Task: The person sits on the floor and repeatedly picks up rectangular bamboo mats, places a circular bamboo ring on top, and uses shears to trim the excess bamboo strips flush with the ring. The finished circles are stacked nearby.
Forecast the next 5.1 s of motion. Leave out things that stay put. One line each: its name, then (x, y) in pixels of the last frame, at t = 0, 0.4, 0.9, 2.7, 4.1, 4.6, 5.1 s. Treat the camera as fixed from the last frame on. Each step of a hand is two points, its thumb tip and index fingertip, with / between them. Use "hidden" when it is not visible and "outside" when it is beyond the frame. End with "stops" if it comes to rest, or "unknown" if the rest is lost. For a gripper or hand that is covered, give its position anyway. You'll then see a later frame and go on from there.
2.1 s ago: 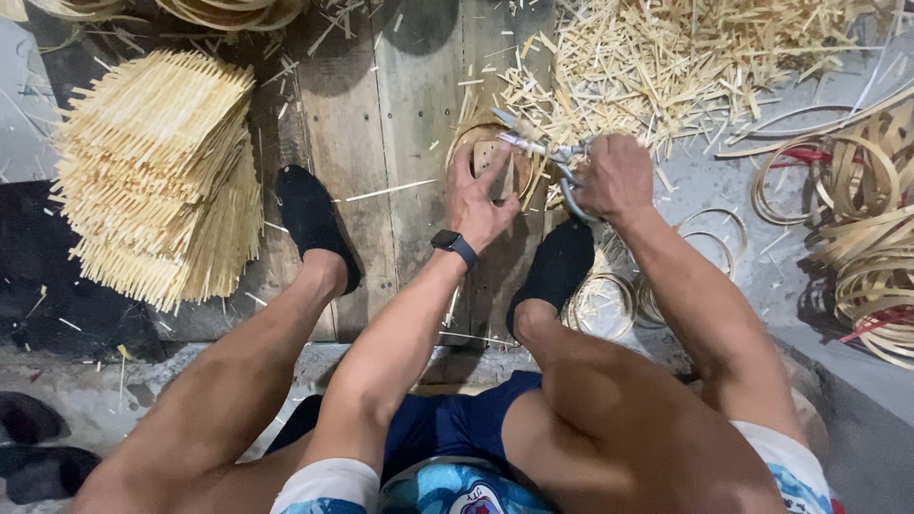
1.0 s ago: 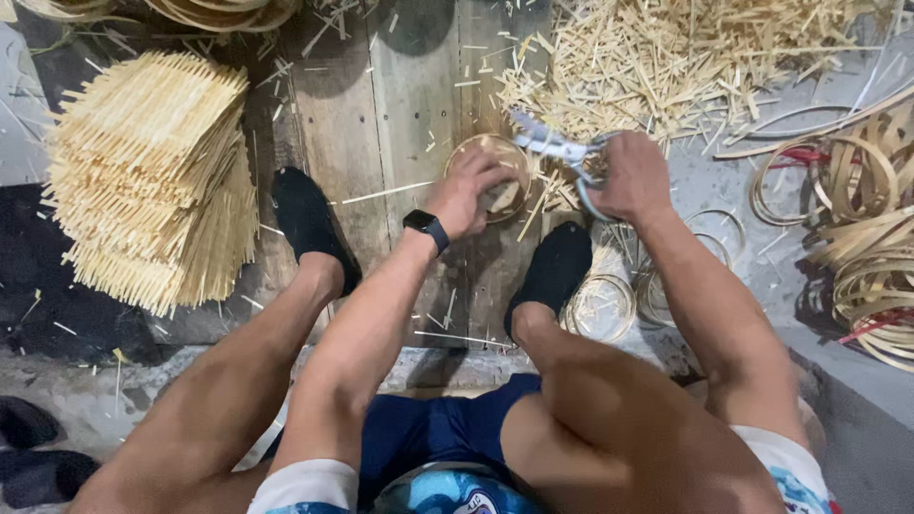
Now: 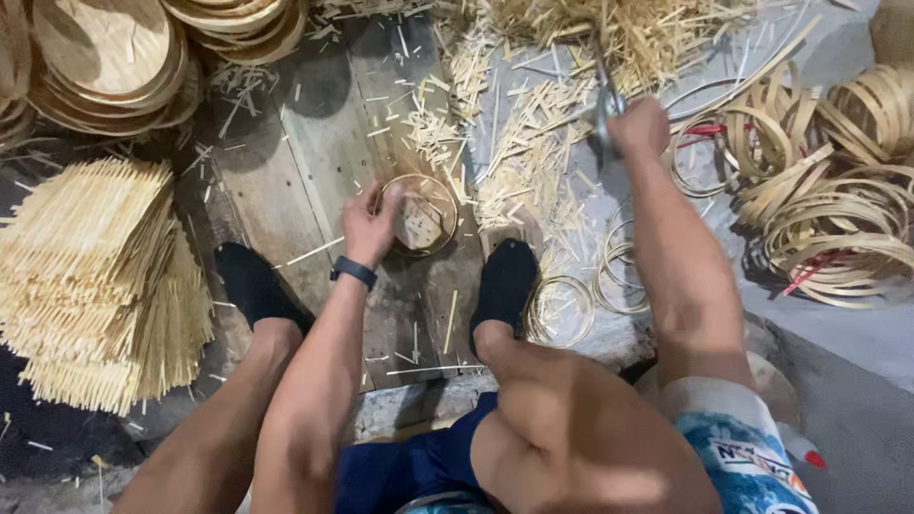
large metal shears: (608, 97) (593, 136) stops
round wooden mold block: (418, 218) (434, 239) (438, 211) (446, 244) hidden hidden hidden
round rimmed bamboo tray: (417, 214) (438, 218) (437, 225) hidden hidden hidden hidden
woven bamboo mat: (86, 221) (86, 221) (86, 221) (86, 221) (376, 234) (418, 233) (410, 224)
left hand: (400, 194)/(381, 185) (425, 196)/(428, 182) (402, 194)/(410, 188) (354, 177)/(355, 177) (378, 285)/(383, 266) (390, 243)/(381, 233) (374, 243)/(353, 227)
right hand: (600, 123)/(626, 125) (472, 211)/(473, 196) (470, 214)/(467, 220) (460, 254)/(456, 235) (467, 214)/(459, 211) (466, 224)/(473, 214) (507, 199)/(514, 184)

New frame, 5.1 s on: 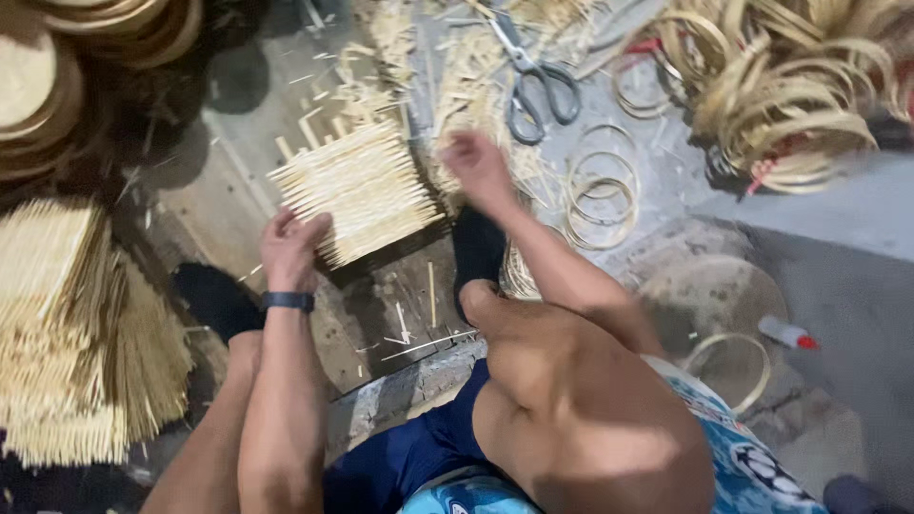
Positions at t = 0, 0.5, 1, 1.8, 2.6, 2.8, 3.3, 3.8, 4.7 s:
woven bamboo mat: (354, 191) (354, 213) stops
thin bamboo ring: (606, 160) (602, 166) (427, 260) (248, 199) (333, 250) (334, 230) (367, 217) (374, 206) (386, 207)
left hand: (324, 220)/(301, 209) (254, 224)/(230, 215) (328, 105)/(371, 192) (183, 218)/(216, 219) (285, 199)/(281, 221) (276, 202)/(283, 209) (330, 227)/(317, 220) (341, 214)/(328, 211) (365, 159)/(365, 159)
right hand: (450, 156)/(455, 140) (632, 140)/(639, 134) (388, 213)/(369, 196) (329, 158)/(340, 191) (341, 185)/(371, 200) (375, 193)/(378, 186) (403, 190)/(405, 176) (408, 177)/(411, 169) (395, 242)/(400, 260)

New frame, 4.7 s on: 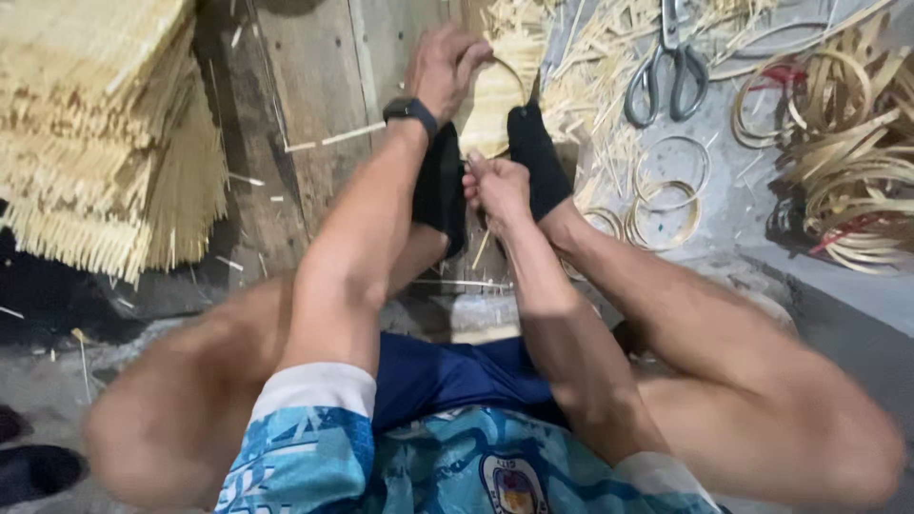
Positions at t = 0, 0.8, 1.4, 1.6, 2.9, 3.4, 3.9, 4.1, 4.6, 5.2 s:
large metal shears: (668, 50) (668, 50) (668, 50) (668, 50) (567, 160) (562, 102) (560, 84) (565, 80) (550, 75) (561, 75)
round wooden mold block: hidden hidden hidden hidden (489, 76) (481, 87) (486, 86) (486, 90) (488, 97) (471, 86)
woven bamboo mat: (496, 97) (486, 107) (463, 100) (490, 106) (518, 63) (496, 73) (500, 70) (499, 70) (506, 79) (498, 68)
thin bamboo ring: (486, 106) (482, 111) (461, 107) (481, 105) (489, 71) (478, 83) (481, 83) (479, 84) (485, 93) (476, 84)
left hand: (489, 38)/(485, 40) (482, 36)/(462, 33) (429, 69)/(428, 77) (448, 62)/(415, 22) (493, 117)/(498, 59) (507, 112)/(477, 59) (496, 119)/(476, 54) (492, 121)/(490, 57) (474, 134)/(512, 77) (500, 120)/(491, 83)
right hand: (473, 151)/(470, 172) (511, 60)/(518, 68) (446, 45)/(471, 63) outside (549, 144)/(552, 154) (566, 127)/(595, 108) (584, 101)/(603, 90) (578, 102)/(604, 80) (576, 99)/(601, 74) (579, 94)/(607, 69)

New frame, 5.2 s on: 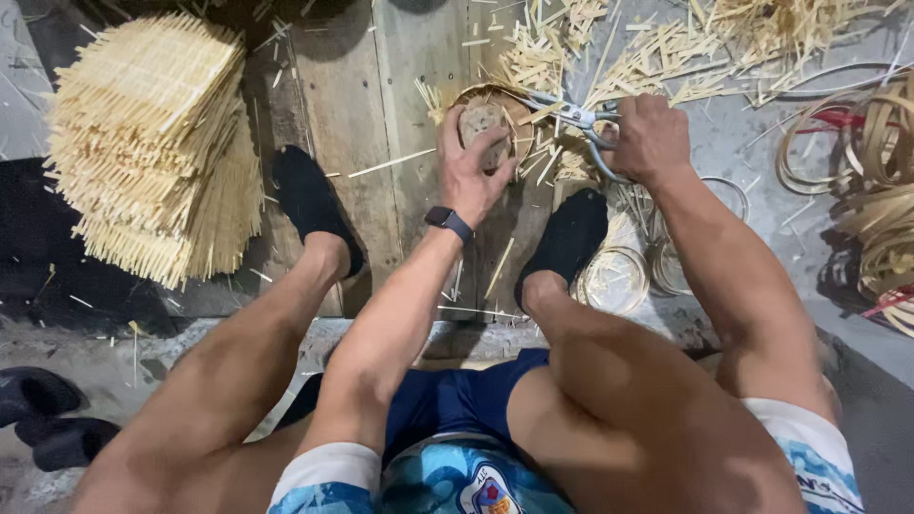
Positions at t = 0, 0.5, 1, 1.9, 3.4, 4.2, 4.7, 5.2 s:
large metal shears: (580, 119) (574, 112) (573, 120) (660, 91) (645, 99) stops
round wooden mold block: (484, 131) (499, 130) (491, 133) (497, 142) (517, 185) (540, 183) (507, 169) (476, 169)
woven bamboo mat: (488, 130) (496, 129) (492, 136) (490, 139) (505, 162) (396, 42) hidden hidden
thin bamboo ring: (488, 130) (496, 129) (492, 136) (490, 139) (505, 162) (396, 42) hidden hidden
left hand: (511, 163)/(502, 130) (503, 155)/(483, 100) (499, 156)/(505, 106) (477, 105)/(471, 95) (484, 180)/(482, 160) outside/(357, 11) (486, 136)/(489, 141) (210, 89)/(178, 67)
right hand: (597, 137)/(626, 115) (597, 136)/(622, 114) (601, 134)/(621, 119) (639, 137)/(694, 95) (547, 171)/(554, 164) (568, 184)/(547, 164) (537, 169)/(517, 154) (506, 166)/(500, 151)

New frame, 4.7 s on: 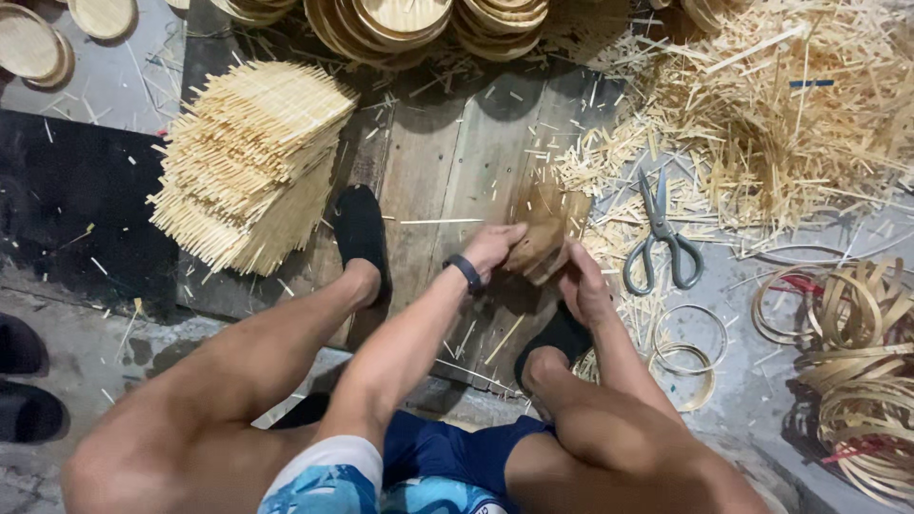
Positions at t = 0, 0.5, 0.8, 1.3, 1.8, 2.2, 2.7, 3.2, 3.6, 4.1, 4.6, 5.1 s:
round wooden mold block: (538, 250) (513, 243) (505, 233) (505, 233) (505, 233) (505, 233) hidden hidden hidden hidden hidden hidden
woven bamboo mat: (278, 114) (278, 114) (258, 109) (297, 159) (312, 147) (454, 148) (519, 234) (515, 228) (512, 245) stops
thin bamboo ring: (691, 338) (691, 338) (691, 338) (691, 338) (691, 338) (691, 338) (691, 338) (689, 326) (686, 314) (621, 264) (559, 290) (575, 241)
woven bamboo mat: hidden hidden hidden (226, 122) (250, 130) (352, 176) stops
left hand: (525, 221)/(522, 227) (328, 124)/(312, 102) (275, 118)/(267, 119) (298, 195)/(291, 147) (313, 179)/(309, 163) (414, 191)/(428, 175) (485, 232)/(477, 224) (469, 220)/(449, 198) (454, 191)/(439, 169) (560, 229)/(576, 248) (536, 239)/(517, 263) (552, 256)/(570, 254)
right hand: (570, 253)/(553, 239) (539, 247)/(535, 235) (544, 248)/(538, 242) (548, 248)/(540, 251) (550, 254)/(542, 259) (583, 237)/(559, 237) (558, 254)/(568, 255) (692, 278)/(702, 274) (729, 312)/(732, 314) (681, 269)/(663, 277) (615, 262)/(618, 297) (648, 273)/(659, 256)

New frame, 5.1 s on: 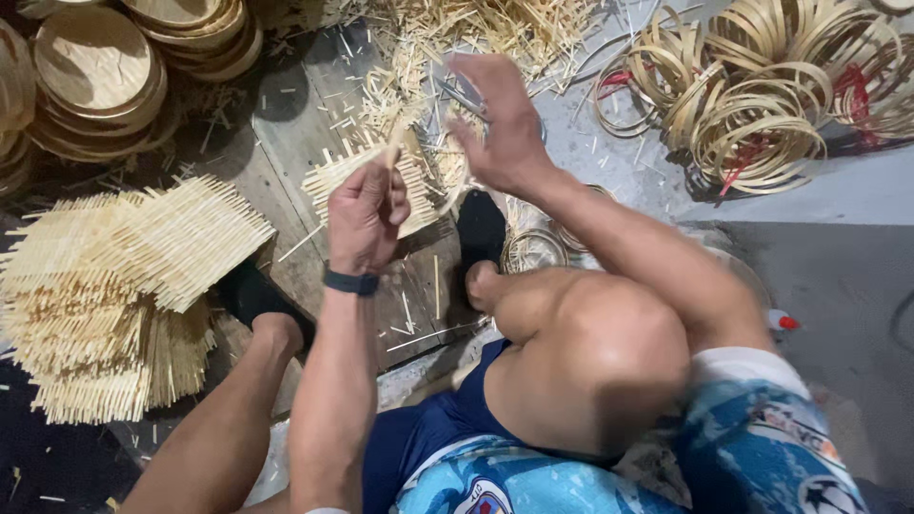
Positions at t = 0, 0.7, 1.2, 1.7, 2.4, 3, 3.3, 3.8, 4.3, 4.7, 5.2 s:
thin bamboo ring: (398, 143) (401, 231) (328, 174) (336, 175) (371, 198) (384, 194) (387, 195) (391, 197) (392, 210) stops
left hand: (382, 166)/(400, 156) (291, 149)/(340, 203) (248, 155)/(264, 171) (268, 164)/(279, 172) (339, 209)/(331, 203) (349, 203)/(341, 197) (353, 204)/(344, 199) (352, 175)/(350, 168) (374, 172)/(371, 162) (380, 179)/(380, 170) (374, 173)/(373, 174)
right hand: (446, 116)/(447, 97) (354, 223)/(346, 194) (363, 109)/(368, 144) (378, 157)/(383, 155) (413, 179)/(416, 170) (420, 174)/(424, 167) (425, 178)/(429, 171) (419, 205)/(423, 212) (397, 241)/(400, 253) stops

